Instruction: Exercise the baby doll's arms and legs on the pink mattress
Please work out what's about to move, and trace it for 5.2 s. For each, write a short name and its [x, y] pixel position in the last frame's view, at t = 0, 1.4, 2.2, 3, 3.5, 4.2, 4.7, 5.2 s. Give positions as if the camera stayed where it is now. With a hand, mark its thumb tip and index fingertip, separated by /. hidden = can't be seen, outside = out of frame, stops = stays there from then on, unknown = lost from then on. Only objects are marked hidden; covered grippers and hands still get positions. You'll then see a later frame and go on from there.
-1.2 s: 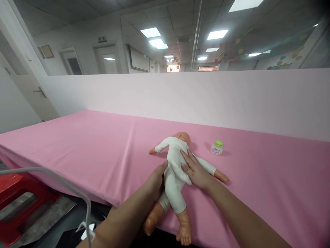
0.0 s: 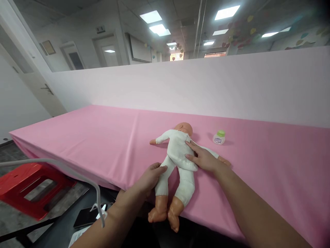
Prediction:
left hand: [167, 167]/[167, 170] [175, 158]/[179, 155] [178, 149]/[176, 151] [180, 140]/[181, 135] [178, 136]/[180, 133] [181, 137]/[185, 133] [178, 137]/[179, 137] unknown
right hand: [186, 155]/[186, 140] [180, 164]/[180, 155] [180, 154]/[181, 146] [184, 145]/[187, 137] [184, 142]/[187, 134] [184, 141]/[184, 131] [184, 143]/[183, 136] [185, 142]/[187, 138]

